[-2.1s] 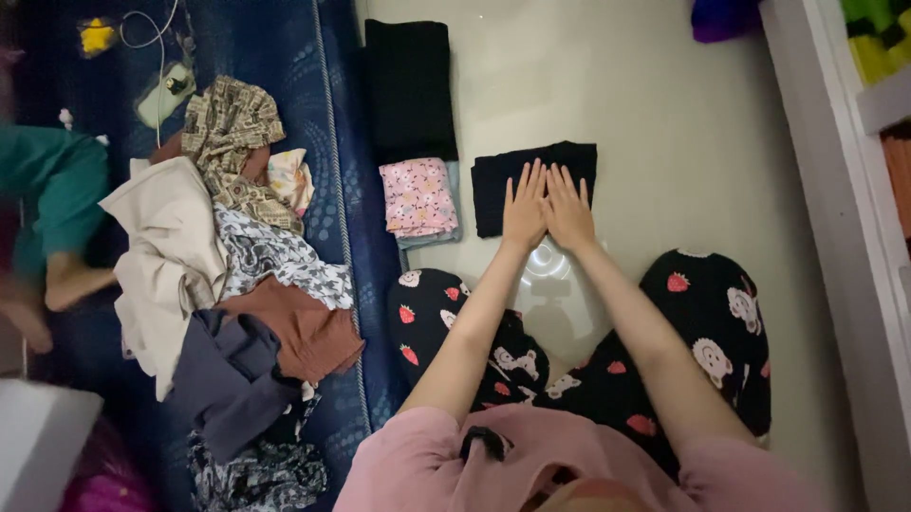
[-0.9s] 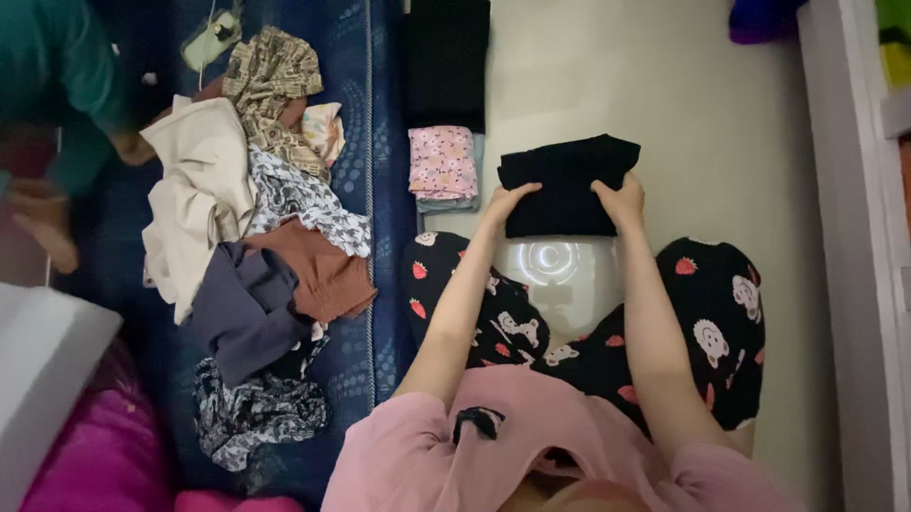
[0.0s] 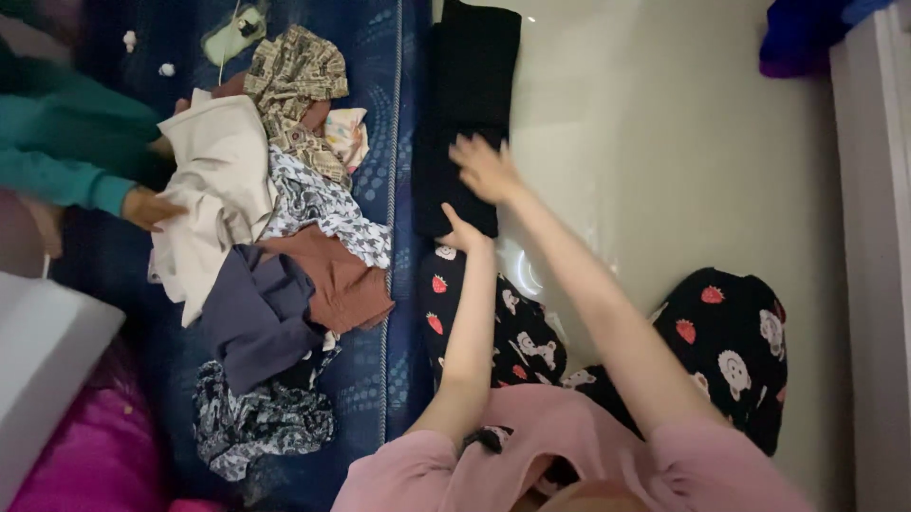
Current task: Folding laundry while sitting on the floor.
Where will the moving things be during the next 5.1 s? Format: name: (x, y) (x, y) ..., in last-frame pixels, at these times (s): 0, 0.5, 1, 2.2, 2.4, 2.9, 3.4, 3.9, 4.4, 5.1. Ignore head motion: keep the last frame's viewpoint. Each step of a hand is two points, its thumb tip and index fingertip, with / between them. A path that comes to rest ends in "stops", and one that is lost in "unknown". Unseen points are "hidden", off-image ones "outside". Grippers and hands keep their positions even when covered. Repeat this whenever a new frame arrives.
folded black garment: (460, 182) (469, 200) stops
cream trousers: (215, 189) (215, 189) (215, 189) (215, 189) (215, 189) (215, 189) (215, 189) (215, 189) (241, 225) (360, 163)
left hand: (452, 199)/(444, 211) (465, 193)/(420, 196) (508, 174)/(474, 134) (516, 184)/(495, 137) (501, 180)/(473, 138) (400, 226)/(365, 200) (323, 311)/(260, 305) (284, 290)/(227, 284) (277, 291)/(241, 272) (351, 150)/(331, 132)
right hand: (469, 179)/(456, 151) (482, 182)/(476, 149) (527, 166)/(527, 116) (533, 176)/(542, 124) (513, 175)/(520, 121) (398, 231)/(380, 182) (335, 304)/(293, 272) (314, 268)/(271, 248) (317, 224)/(313, 220) (550, 50)/(546, 50)

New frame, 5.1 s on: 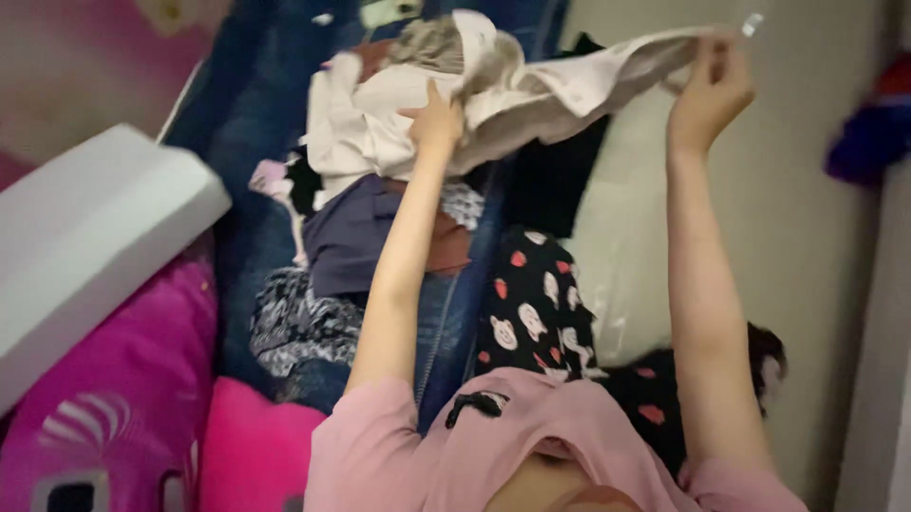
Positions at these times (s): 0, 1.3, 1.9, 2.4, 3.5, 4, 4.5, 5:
cream trousers: (473, 105) (703, 187) (695, 195) (686, 200) (691, 196) (696, 193) stops
left hand: (459, 96)/(445, 75) (607, 172)/(624, 142) (624, 237)/(629, 225) (628, 257)/(632, 246) (617, 281)/(611, 277) (619, 280)/(613, 277) (650, 215)/(635, 217) (667, 193)/(659, 180)
right hand: (709, 33)/(703, 33) (797, 237)/(797, 240) (672, 284)/(667, 259) (657, 280)/(658, 265) (642, 235)/(645, 234) (650, 234)/(655, 230) (647, 224)/(654, 221) (667, 209)/(669, 201)

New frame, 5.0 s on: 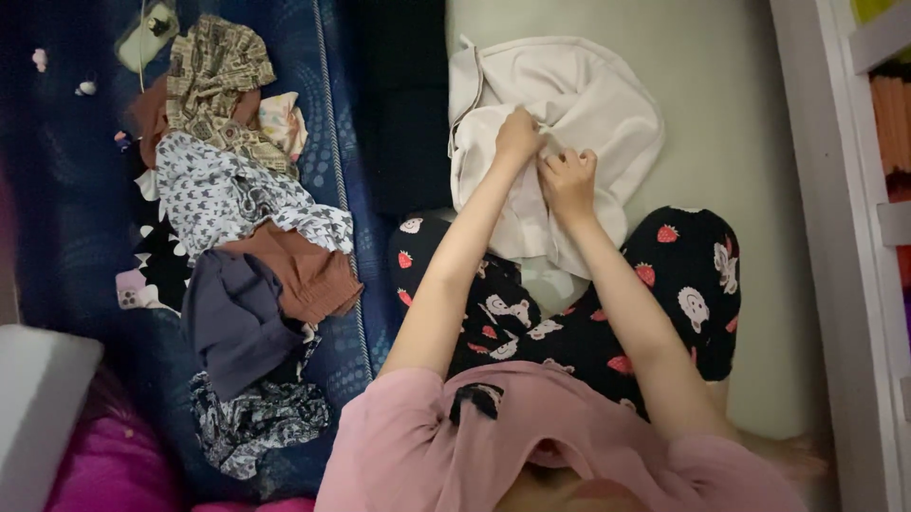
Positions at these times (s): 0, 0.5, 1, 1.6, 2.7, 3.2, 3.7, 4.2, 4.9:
left hand: (544, 137)/(531, 126) (545, 116)/(541, 116) (523, 121)/(520, 124) (544, 200)/(527, 184) (536, 192)/(531, 184) (528, 185)/(527, 187) (538, 189)/(531, 188) (542, 203)/(540, 203) (545, 207)/(548, 201)
right hand: (541, 168)/(539, 159) (552, 180)/(547, 177) (543, 226)/(543, 221) (561, 178)/(564, 174) (582, 193)/(584, 183) (562, 204)/(560, 191) (559, 216)/(552, 206) (558, 208)/(552, 197) (555, 209)/(558, 201)

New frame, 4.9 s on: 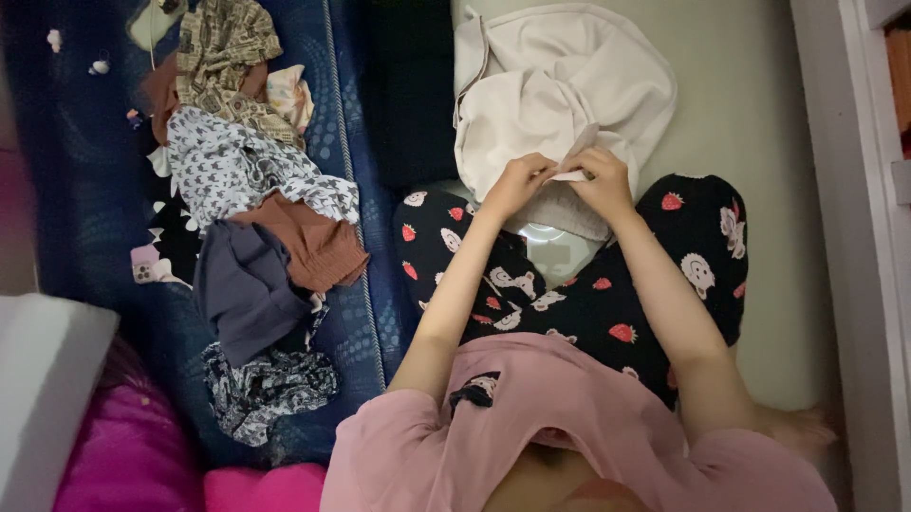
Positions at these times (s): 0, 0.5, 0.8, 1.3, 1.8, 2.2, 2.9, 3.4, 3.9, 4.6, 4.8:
left hand: (553, 172)/(557, 166) (542, 177)/(546, 170) (526, 174)/(521, 172) (547, 165)/(543, 162) (548, 173)/(552, 167) (540, 181)/(547, 174) (537, 163)/(535, 152) (548, 158)/(546, 150) (553, 162)/(554, 153) (550, 173)/(557, 163) (542, 176)/(552, 163)

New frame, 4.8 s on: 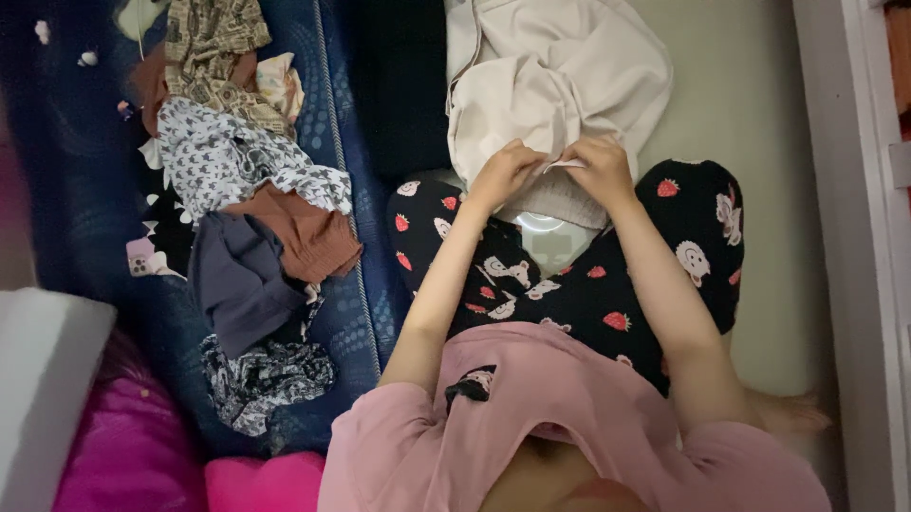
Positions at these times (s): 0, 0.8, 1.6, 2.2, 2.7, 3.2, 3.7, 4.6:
left hand: (537, 168)/(548, 156) (526, 157)/(525, 146) (548, 133)/(549, 130) (549, 137)/(550, 131) (561, 149)/(556, 135) (557, 151)/(556, 133) (559, 161)/(565, 148) (554, 160)/(545, 159)
right hand: (562, 166)/(569, 159) (570, 155)/(580, 150) (574, 147)/(564, 133) (564, 145)/(562, 133) (569, 148)/(566, 138) (571, 146)/(567, 124) (567, 155)/(573, 144) (561, 155)/(569, 149)

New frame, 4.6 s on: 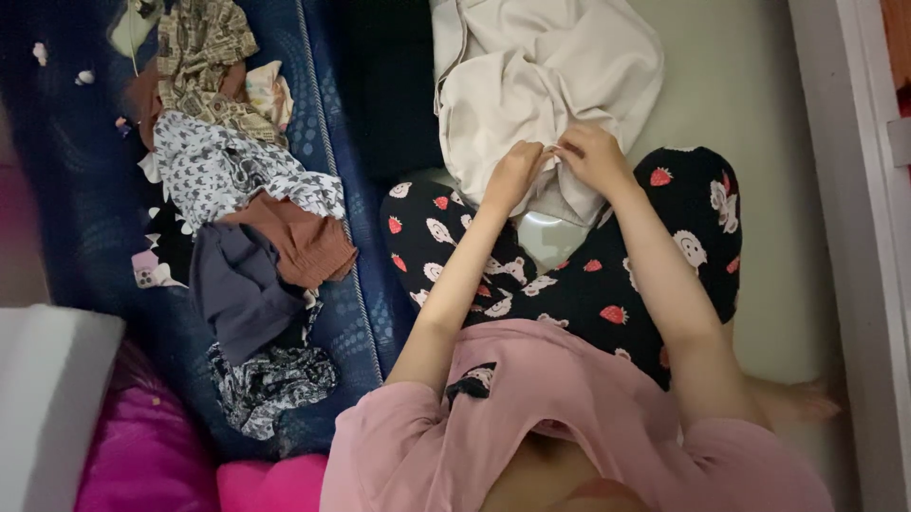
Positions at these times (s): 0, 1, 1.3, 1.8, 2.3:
left hand: (549, 157)/(540, 156) (551, 165)/(543, 139) (521, 147)/(514, 143) (520, 149)/(529, 130) (464, 138)/(463, 116)
right hand: (555, 151)/(564, 145) (582, 121)/(589, 118) (552, 155)/(572, 111) (611, 138)/(597, 102) (648, 119)/(677, 72)

